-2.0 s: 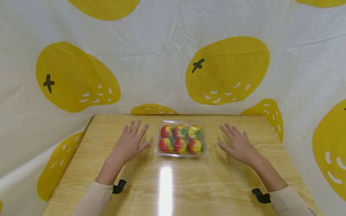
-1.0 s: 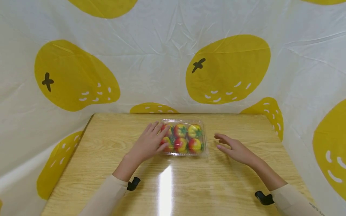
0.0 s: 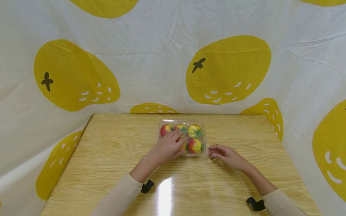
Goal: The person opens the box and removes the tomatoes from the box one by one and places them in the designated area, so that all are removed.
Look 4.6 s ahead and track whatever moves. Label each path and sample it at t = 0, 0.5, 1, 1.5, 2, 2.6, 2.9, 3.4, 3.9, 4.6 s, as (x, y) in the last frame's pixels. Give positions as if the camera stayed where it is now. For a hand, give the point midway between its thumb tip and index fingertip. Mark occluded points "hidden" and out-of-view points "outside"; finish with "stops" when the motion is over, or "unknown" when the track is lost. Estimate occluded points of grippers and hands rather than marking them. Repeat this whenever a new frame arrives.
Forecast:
left hand: (190, 145) (198, 151) (204, 154) stops

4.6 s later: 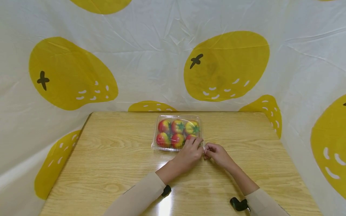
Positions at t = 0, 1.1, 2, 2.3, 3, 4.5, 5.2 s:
left hand: (204, 150) (205, 149) (204, 148) (204, 148) (201, 149) (168, 136) (156, 137)
right hand: (208, 153) (208, 153) (207, 153) (207, 153) (207, 152) (199, 136) (179, 141)

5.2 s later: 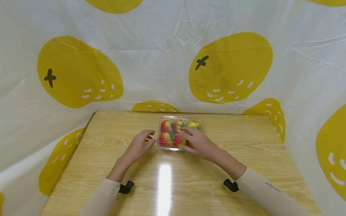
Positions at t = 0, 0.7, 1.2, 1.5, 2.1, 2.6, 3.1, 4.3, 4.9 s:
left hand: (159, 137) (157, 143) (157, 146) (158, 146) (158, 147) stops
right hand: (182, 142) (165, 149) (162, 152) (162, 150) (161, 149) stops

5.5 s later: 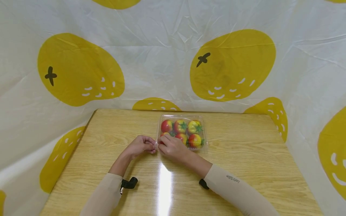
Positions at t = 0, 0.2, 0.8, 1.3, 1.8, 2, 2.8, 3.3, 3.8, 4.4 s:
left hand: (159, 147) (158, 147) (158, 147) (158, 146) (158, 146) (159, 145) (159, 144) (157, 138) (159, 136) (161, 137)
right hand: (162, 146) (163, 145) (169, 136) (182, 131) (197, 122) (201, 117) (213, 108) (216, 115) (209, 133) (203, 141)

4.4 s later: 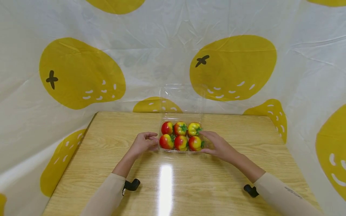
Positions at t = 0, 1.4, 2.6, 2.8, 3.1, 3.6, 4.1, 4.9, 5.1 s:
red and yellow tomato: (195, 143) (195, 143) (195, 143) (196, 144) (196, 143) (196, 142) (197, 140) (200, 137) (201, 136)

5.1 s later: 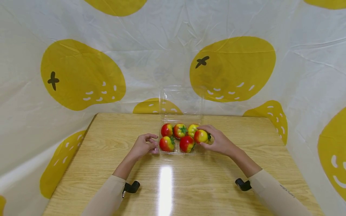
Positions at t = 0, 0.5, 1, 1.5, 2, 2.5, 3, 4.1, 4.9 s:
red and yellow tomato: (201, 136) (206, 132) (213, 128) (217, 125) (219, 122) (220, 121) (218, 120) stops
right hand: (202, 137) (207, 133) (215, 128) (220, 124) (222, 122) (224, 119) (223, 118) stops

